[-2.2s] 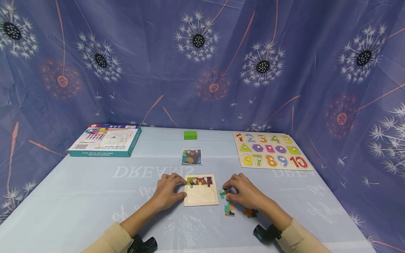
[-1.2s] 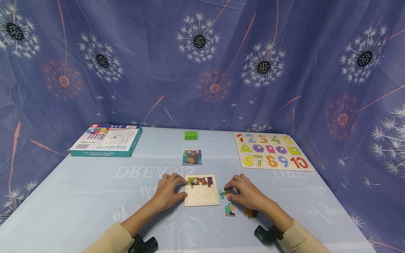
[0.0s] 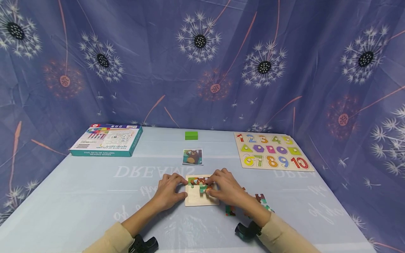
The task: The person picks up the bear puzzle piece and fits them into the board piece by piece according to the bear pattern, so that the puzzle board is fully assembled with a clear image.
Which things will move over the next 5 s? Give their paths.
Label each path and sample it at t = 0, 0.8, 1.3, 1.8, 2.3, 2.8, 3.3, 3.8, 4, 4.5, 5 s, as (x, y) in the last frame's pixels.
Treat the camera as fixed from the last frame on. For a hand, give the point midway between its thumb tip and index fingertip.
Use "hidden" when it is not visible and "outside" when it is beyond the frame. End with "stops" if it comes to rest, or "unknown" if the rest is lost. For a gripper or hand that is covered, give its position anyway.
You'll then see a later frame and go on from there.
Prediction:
green and brown jigsaw piece: (204, 189) (195, 189) stops
right hand: (206, 190) (197, 191) stops

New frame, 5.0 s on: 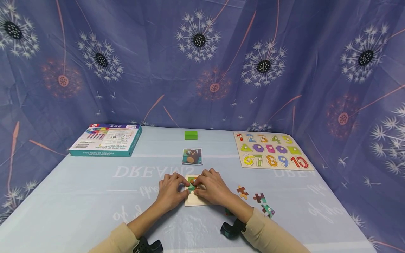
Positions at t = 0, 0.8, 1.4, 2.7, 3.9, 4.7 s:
right hand: (194, 191) (201, 186) (219, 182) (242, 193) stops

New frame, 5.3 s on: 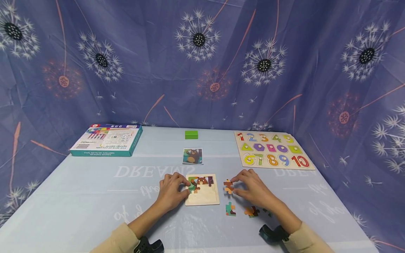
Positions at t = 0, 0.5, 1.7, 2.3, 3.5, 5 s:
brown and orange jigsaw piece: (228, 186) (217, 186) (202, 190) stops
left hand: (189, 191) (189, 191) (189, 191) (189, 190) (197, 190) (198, 191)
right hand: (233, 190) (222, 189) (206, 190) stops

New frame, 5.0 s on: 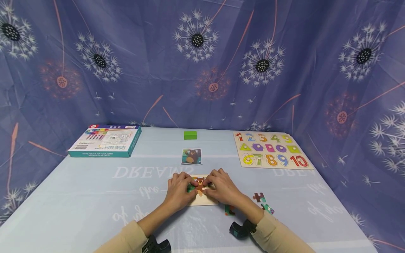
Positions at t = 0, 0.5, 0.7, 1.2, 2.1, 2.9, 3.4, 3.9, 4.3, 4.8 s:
right hand: (203, 191) (204, 192) (204, 191) (210, 188) (237, 187) (256, 195) (262, 199) stops

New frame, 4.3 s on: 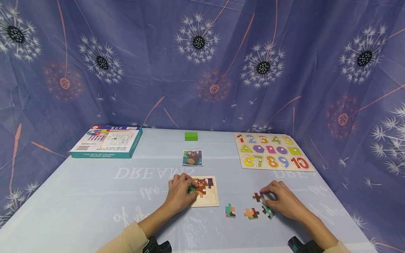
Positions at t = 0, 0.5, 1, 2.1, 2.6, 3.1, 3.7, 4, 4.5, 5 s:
dark brown and teal jigsaw piece: (259, 197) (259, 197) (255, 196) (228, 188) (217, 188) (212, 190) stops
left hand: (198, 192) (197, 192) (197, 192) (197, 192) (197, 192) (198, 192) (197, 192) (197, 192) (201, 192) (207, 192)
right hand: (263, 200) (264, 201) (261, 199) (233, 192) (222, 192) (216, 193) (213, 193) stops

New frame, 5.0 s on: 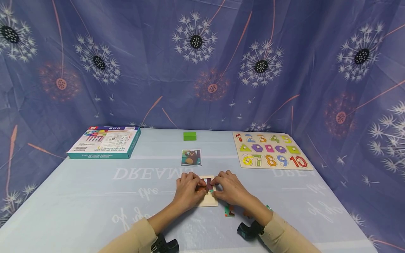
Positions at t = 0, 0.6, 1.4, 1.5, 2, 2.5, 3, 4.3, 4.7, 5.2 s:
left hand: (206, 191) (206, 192) (196, 192) (194, 192) (185, 198) stops

